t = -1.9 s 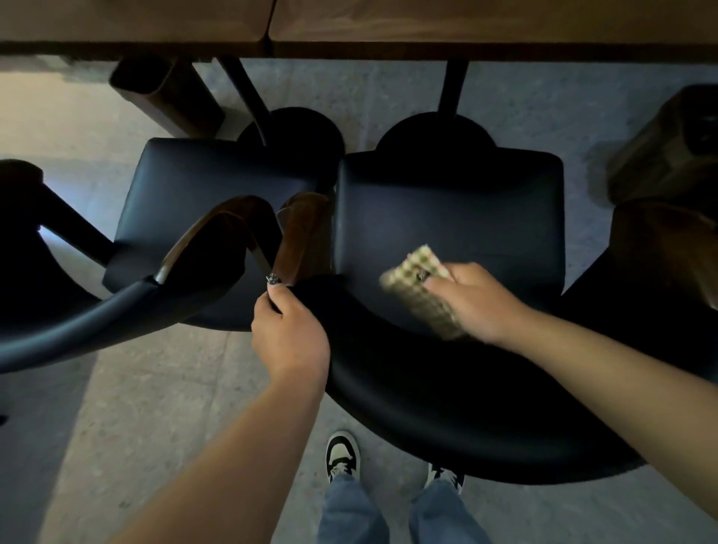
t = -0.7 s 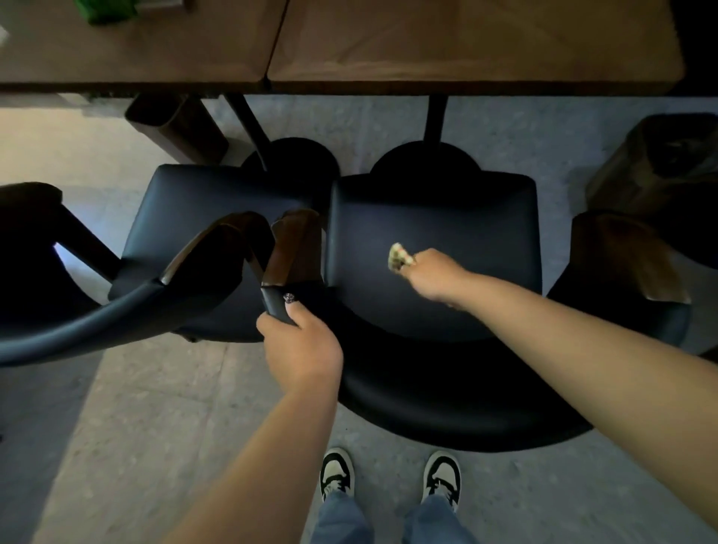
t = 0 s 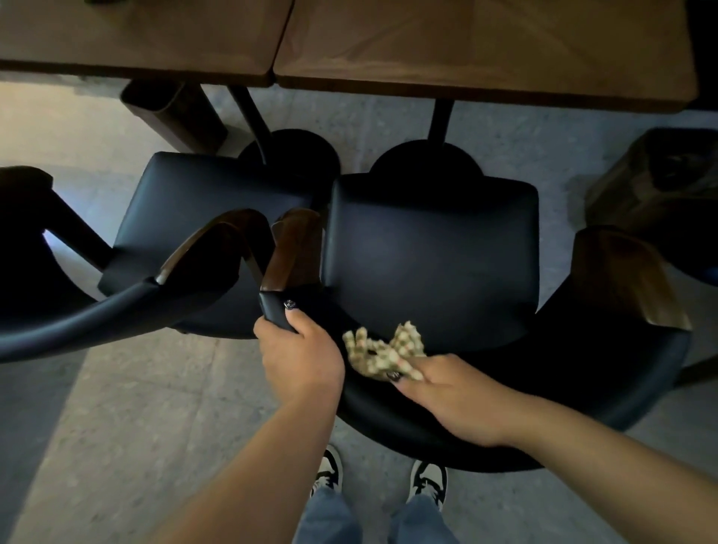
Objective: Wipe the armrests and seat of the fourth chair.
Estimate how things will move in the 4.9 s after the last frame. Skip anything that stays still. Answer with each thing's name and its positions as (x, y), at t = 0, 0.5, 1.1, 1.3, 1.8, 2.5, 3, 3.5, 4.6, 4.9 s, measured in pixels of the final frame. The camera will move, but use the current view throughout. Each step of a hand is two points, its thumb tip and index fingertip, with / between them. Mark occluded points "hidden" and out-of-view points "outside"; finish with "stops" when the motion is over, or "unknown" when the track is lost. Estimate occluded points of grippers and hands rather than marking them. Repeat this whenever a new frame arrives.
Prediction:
checkered cleaning cloth: (384, 351) (405, 298) (402, 372) (431, 327) (416, 344) (465, 309) (479, 367) (508, 322) (549, 297) (502, 335)
left hand: (286, 309)/(282, 319) (284, 307)/(281, 319) (305, 312)/(251, 310) (365, 323)/(327, 264) (394, 338)/(387, 342) (456, 388)/(434, 369) (453, 387)/(429, 373) (476, 390)/(447, 384) (550, 380)/(520, 380) (548, 378)/(517, 380)
right hand: (387, 375)/(378, 400) (406, 307)/(410, 316) (415, 390)/(437, 418) (443, 311)/(444, 333) (424, 350)/(445, 366) (485, 313)/(474, 300) (487, 378)/(506, 388) (508, 291)/(525, 306) (569, 283)/(559, 292) (521, 334)/(510, 344)

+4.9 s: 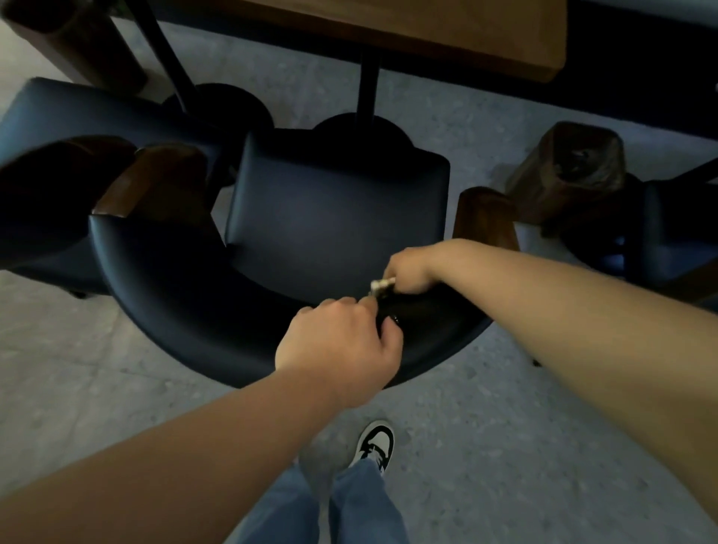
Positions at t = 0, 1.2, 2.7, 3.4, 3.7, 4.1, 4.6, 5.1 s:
checkered cleaning cloth: (381, 287) (451, 272) (484, 315) (492, 360) (501, 330) (475, 284) (475, 288) (464, 349)
left hand: (391, 312)/(372, 320) (389, 312)/(374, 323) (411, 356)/(371, 317) (427, 408)/(390, 343) (434, 411)/(395, 361) (439, 415)/(396, 357) (435, 398)/(387, 379) (431, 403)/(388, 368)
right hand: (398, 285)/(389, 296) (483, 271)/(459, 287) (481, 332)/(483, 307) (473, 379)/(522, 355) (457, 328)/(505, 319) (454, 292)/(482, 269) (449, 299)/(476, 278) (418, 337)/(473, 350)

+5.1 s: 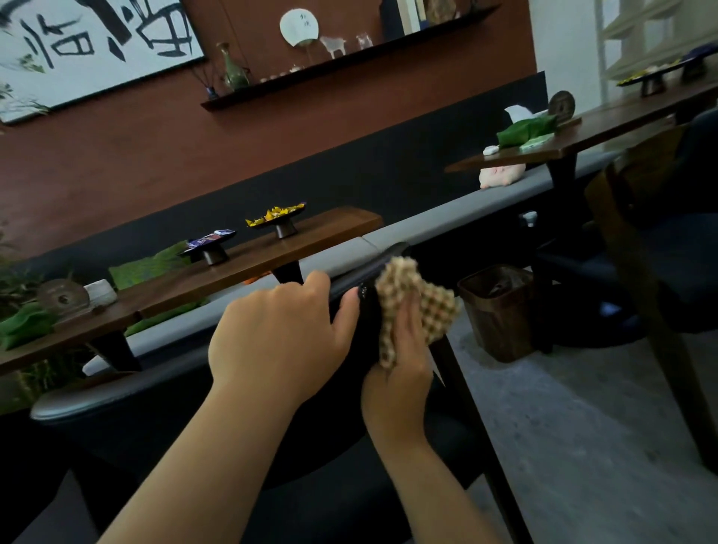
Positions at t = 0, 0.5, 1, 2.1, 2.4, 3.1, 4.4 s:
checkered cleaning cloth: (412, 305) (402, 285) (412, 352) (394, 362) (398, 391) (382, 360) (336, 453)
left hand: (359, 287)/(317, 308) (356, 288)/(314, 305) (352, 285)/(313, 308) (299, 309)/(274, 328) (295, 321)/(281, 325) (212, 379)/(195, 311) (181, 535)/(219, 480)
right hand: (376, 336)/(412, 293) (366, 314)/(402, 266) (383, 383)/(414, 329) (353, 394)/(389, 347) (368, 428)/(406, 374) (379, 393)/(394, 341) (378, 457)/(359, 460)

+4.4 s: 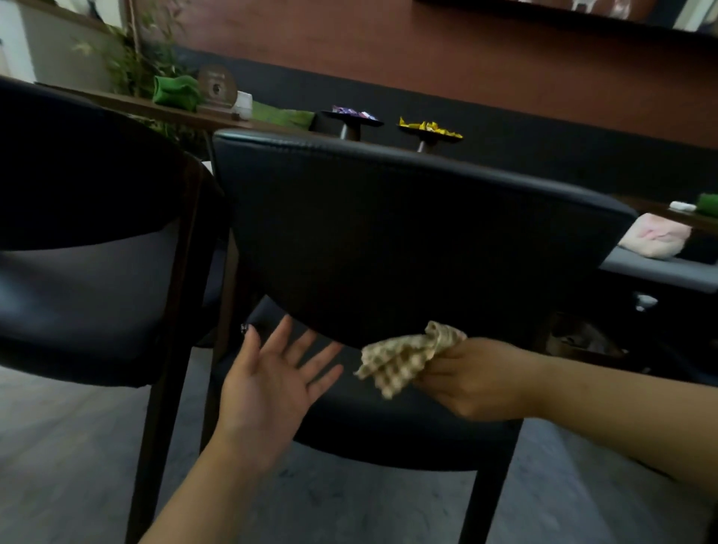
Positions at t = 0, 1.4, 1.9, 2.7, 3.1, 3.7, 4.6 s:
checkered cleaning cloth: (406, 356) (368, 136) (339, 320) (258, 138) (251, 228) (198, 121) (218, 207)
left hand: (265, 319)/(300, 304) (249, 329)/(301, 312) (248, 330)/(307, 318) (244, 333)/(305, 319) (242, 338)/(313, 323) (312, 317)/(326, 309) (277, 327)/(321, 315)
right hand: (444, 386)/(425, 375) (336, 200)/(314, 172) (353, 393)/(335, 323) (271, 178)/(263, 155) (266, 259)/(260, 237) (210, 165)/(224, 147) (221, 247)/(226, 242)

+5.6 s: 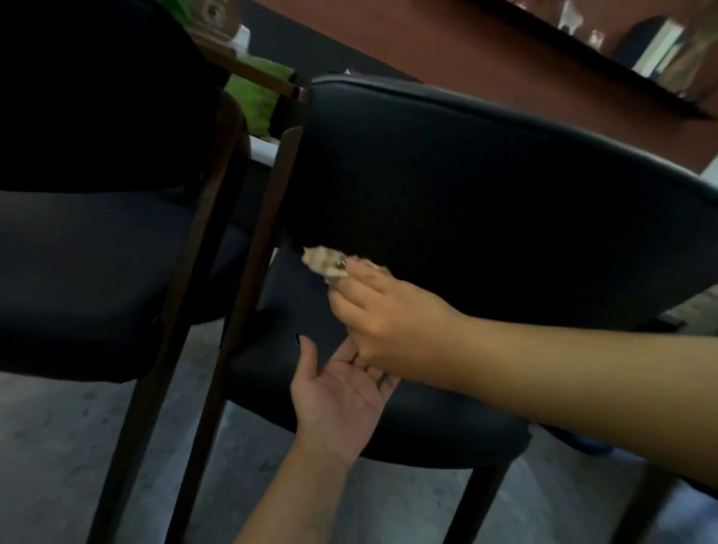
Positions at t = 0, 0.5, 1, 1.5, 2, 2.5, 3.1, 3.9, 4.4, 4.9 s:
checkered cleaning cloth: (334, 264) (421, 176) (270, 334) (272, 350) (392, 388) (542, 425) (404, 525) (220, 348) (211, 360) (280, 409)
left hand: (311, 330)/(375, 325) (302, 323)/(372, 326) (143, 359)/(199, 340) (221, 373)/(256, 360) (273, 404)/(304, 404) (305, 409)/(312, 412) (257, 392)/(291, 425) (167, 424)/(204, 428) (152, 426)/(195, 417) (180, 415)/(221, 408)
right hand: (357, 315)/(351, 308) (419, 238)/(403, 221) (267, 362)/(263, 325) (263, 380)/(257, 343) (395, 429)/(385, 395) (543, 444)/(545, 419) (406, 491)/(388, 490) (214, 401)/(209, 399) (213, 413)/(211, 415) (310, 448)/(304, 444)

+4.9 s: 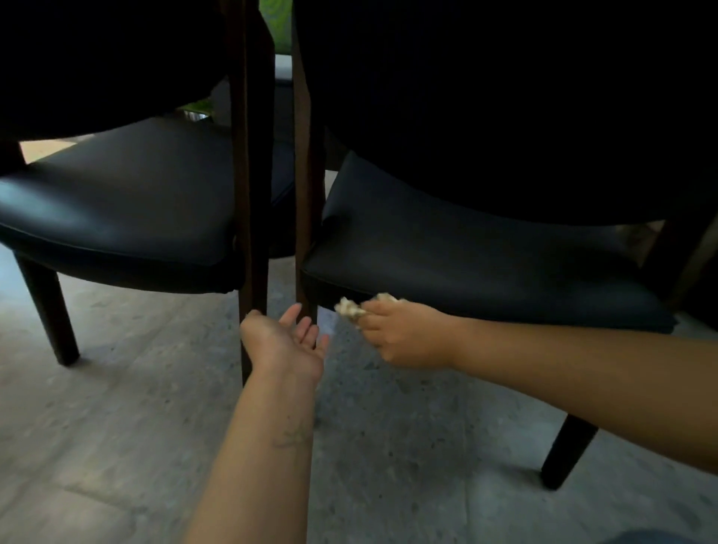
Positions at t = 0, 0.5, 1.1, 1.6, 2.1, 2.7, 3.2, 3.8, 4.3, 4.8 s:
checkered cleaning cloth: (359, 307) (402, 314) (664, 338) (474, 326) (474, 316) (436, 335) (667, 305) (368, 242) (443, 246) (621, 268)
left hand: (264, 310)/(302, 306) (335, 302)/(353, 315) (391, 291)/(374, 302) (379, 293)/(374, 310) (350, 292)/(372, 312) (351, 297)/(371, 309) (386, 288)/(395, 305) (293, 310)/(317, 321) (313, 282)/(330, 299) (314, 257)/(330, 290)
right hand: (392, 341)/(387, 337) (427, 349)/(420, 348) (640, 345)/(675, 335) (461, 365)/(455, 325) (505, 343)/(471, 332) (469, 370)/(445, 364) (659, 328)/(650, 289) (358, 275)/(339, 243) (430, 274)/(411, 244) (614, 300)/(599, 274)

